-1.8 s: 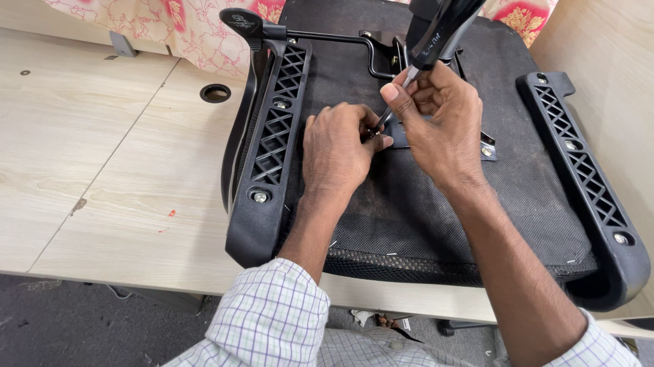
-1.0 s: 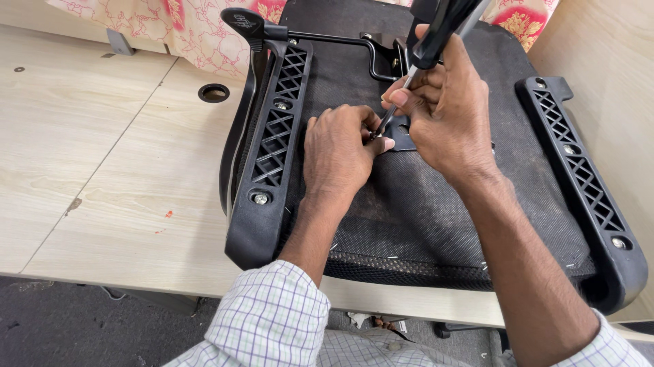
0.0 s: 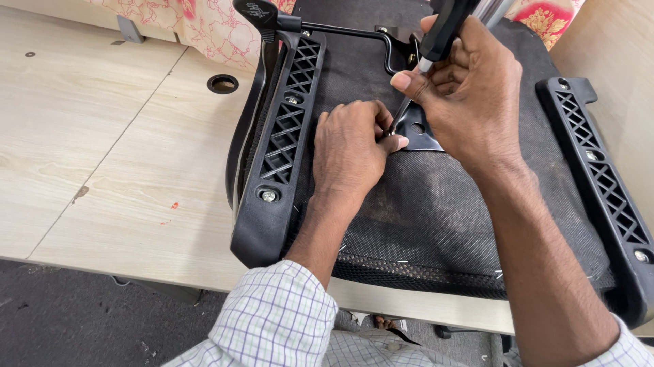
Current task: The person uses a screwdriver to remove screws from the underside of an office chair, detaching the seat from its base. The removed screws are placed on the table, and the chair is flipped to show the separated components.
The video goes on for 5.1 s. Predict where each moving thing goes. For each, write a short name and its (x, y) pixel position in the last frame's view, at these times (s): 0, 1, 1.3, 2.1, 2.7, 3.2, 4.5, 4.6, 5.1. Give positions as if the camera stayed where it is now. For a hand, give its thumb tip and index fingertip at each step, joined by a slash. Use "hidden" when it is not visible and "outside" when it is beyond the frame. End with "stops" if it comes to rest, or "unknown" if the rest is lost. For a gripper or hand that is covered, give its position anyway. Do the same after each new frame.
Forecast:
right hand: (404, 75)/(428, 34) (401, 74)/(426, 29) (399, 74)/(423, 32) (407, 73)/(437, 22) (414, 69)/(444, 26) (407, 64)/(448, 9) (425, 25)/(448, 19) (432, 29)/(455, 10) (429, 35)/outside

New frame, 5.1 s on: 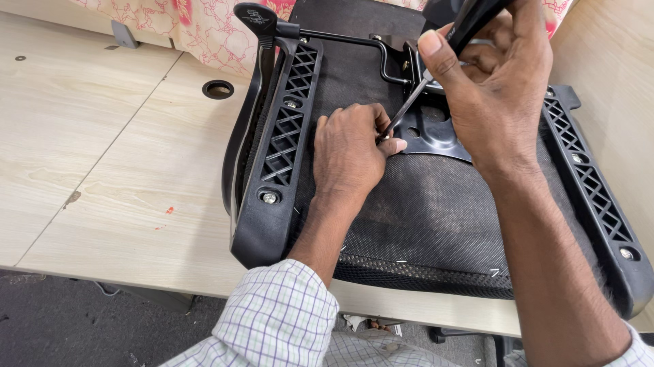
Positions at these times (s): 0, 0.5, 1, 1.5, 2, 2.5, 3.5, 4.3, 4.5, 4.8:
right hand: (429, 46)/outside (432, 46)/outside (423, 54)/(448, 16) (421, 47)/(456, 18) (430, 45)/outside (422, 50)/(456, 43) (425, 47)/(455, 23) (444, 45)/(466, 25) (442, 46)/(467, 21) (433, 37)/(463, 22)

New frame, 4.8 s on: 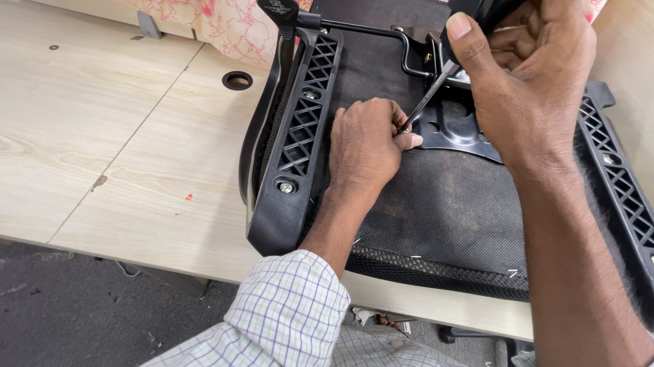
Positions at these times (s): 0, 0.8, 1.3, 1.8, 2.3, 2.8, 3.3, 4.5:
black-handled screwdriver: (455, 62) (452, 59) (454, 61) (457, 65) (459, 64) (458, 66) (467, 71) (522, 73)
silver screw: (405, 128) (403, 130) (406, 131) (407, 129) (406, 132) (406, 128) (400, 128) (396, 118)
left hand: (421, 139)/(405, 133) (427, 139)/(406, 137) (434, 144)/(403, 135) (425, 139)/(406, 135) (430, 145)/(402, 135) (427, 139)/(403, 131) (420, 137)/(412, 131) (418, 120)/(398, 121)
right hand: (461, 28)/(494, 13) (463, 34)/(493, 6) (468, 26)/(492, 15) (459, 34)/(486, 27) (485, 40)/(503, 5) (471, 28)/(497, 16) (498, 52)/(534, 2) (582, 29)/outside

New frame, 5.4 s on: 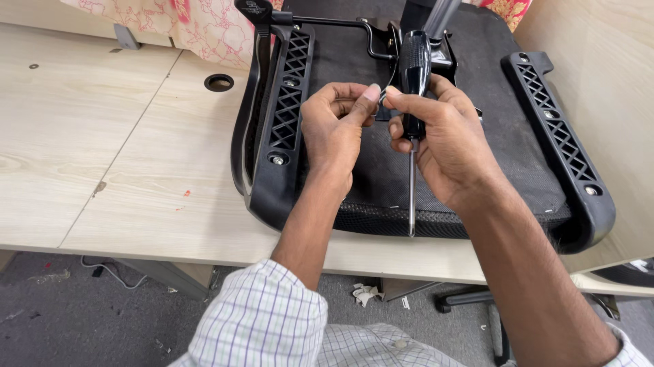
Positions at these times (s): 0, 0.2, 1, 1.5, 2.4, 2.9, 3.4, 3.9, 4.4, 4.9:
black-handled screwdriver: (414, 137) (406, 138) (188, 130) (180, 136) (204, 156) (188, 129) (171, 44) (458, 29) (539, 42) (538, 29)
silver screw: (381, 96) (370, 98) hidden hidden hidden (165, 136) (223, 87) stops
left hand: (376, 90)/(370, 96) (365, 74)/(365, 90) (169, 91)/(178, 99) (167, 134)/(164, 137) (192, 154)/(182, 151) (192, 159)/(177, 139) (226, 90)/(206, 72) (411, 68)/(399, 41) (472, 95)/(459, 66) (469, 105)/(466, 79)
right hand: (392, 89)/(397, 86) (387, 86)/(386, 85) (153, 83)/(163, 77) (166, 107)/(176, 103) (192, 135)/(214, 133) (176, 101)/(197, 97) outside outside outside outside

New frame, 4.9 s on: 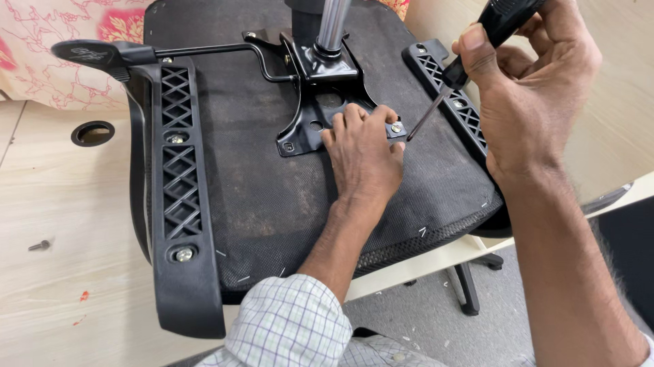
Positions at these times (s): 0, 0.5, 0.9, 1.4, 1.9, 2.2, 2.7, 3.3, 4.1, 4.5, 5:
black-handled screwdriver: (450, 85) (438, 73) (421, 76) (423, 78) (418, 76) (412, 77) (419, 77) (412, 82) (416, 70) (418, 80) (415, 80)
silver screw: (396, 127) (396, 127) (389, 127) (388, 129) (388, 125) (385, 124) (386, 122) (383, 127) (384, 121) hidden hidden
left hand: (399, 148)/(390, 120) (405, 143)/(396, 129) (397, 138)/(386, 131) (394, 145)/(384, 136) (396, 142)/(384, 133) (394, 141)/(383, 134) (396, 139)/(384, 134) (397, 140)/(382, 136) (401, 139)/(386, 135) (404, 123)/(400, 116) (395, 139)/(391, 111)
right hand: (467, 28)/outside (451, 19)/outside (419, 30)/outside (425, 23)/outside (411, 32)/outside (405, 44)/outside (418, 49)/(441, 0) (402, 70)/(415, 44) (406, 66)/(418, 11) (419, 68)/(421, 31) (405, 75)/(424, 44)

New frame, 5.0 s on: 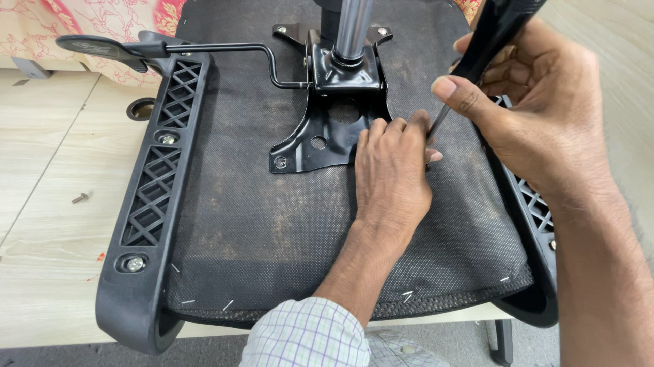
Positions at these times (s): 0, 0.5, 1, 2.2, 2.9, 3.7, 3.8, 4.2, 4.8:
left hand: (426, 155)/(423, 123) (429, 156)/(426, 138) (430, 148)/(421, 139) (429, 151)/(421, 143) (426, 153)/(421, 138) stops
right hand: (442, 88)/(469, 50) (456, 84)/(476, 19) (426, 113)/(451, 87) (424, 107)/(454, 79) (438, 112)/(460, 54) (427, 112)/(445, 72) (431, 110)/(450, 73) (422, 107)/(452, 85) (433, 115)/(460, 50)

